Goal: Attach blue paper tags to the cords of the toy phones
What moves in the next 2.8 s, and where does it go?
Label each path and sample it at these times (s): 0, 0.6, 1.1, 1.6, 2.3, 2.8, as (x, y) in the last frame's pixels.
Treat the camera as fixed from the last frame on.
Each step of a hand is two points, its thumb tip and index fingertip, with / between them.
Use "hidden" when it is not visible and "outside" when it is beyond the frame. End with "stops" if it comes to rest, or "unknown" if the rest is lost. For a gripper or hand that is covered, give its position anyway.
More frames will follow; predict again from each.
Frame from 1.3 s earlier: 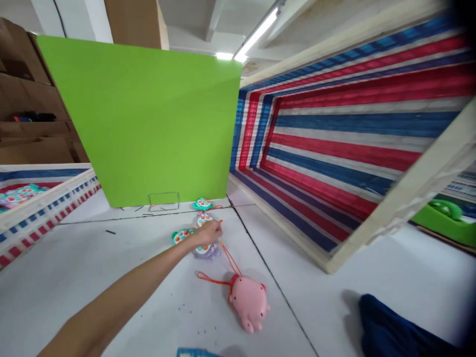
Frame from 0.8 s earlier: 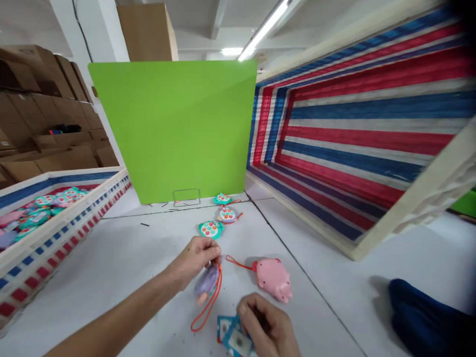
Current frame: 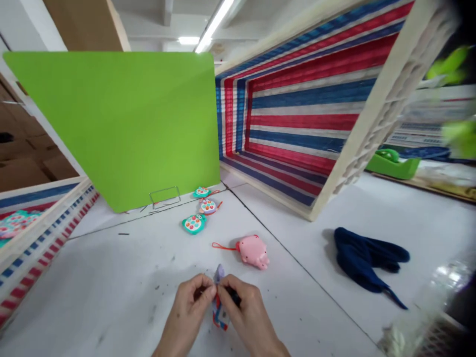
purple toy phone with red cord: (219, 288) (218, 294) (210, 300) (212, 314) (216, 325) (215, 327)
left hand: (221, 283)/(219, 299) (216, 282)/(214, 297) (204, 285)/(204, 304) (209, 292)/(213, 308) (223, 299)/(233, 311) (221, 301)/(233, 313)
right hand: (221, 285)/(223, 303) (237, 298)/(229, 298) (247, 308)/(249, 327) (233, 284)/(229, 288) (226, 293)/(223, 294) (222, 297)/(220, 303)

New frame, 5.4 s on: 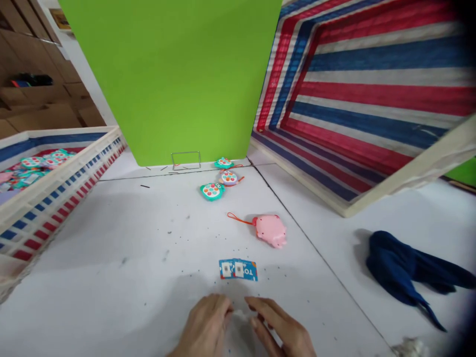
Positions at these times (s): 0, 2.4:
left hand: (226, 313)/(231, 326) (242, 277)/(247, 277)

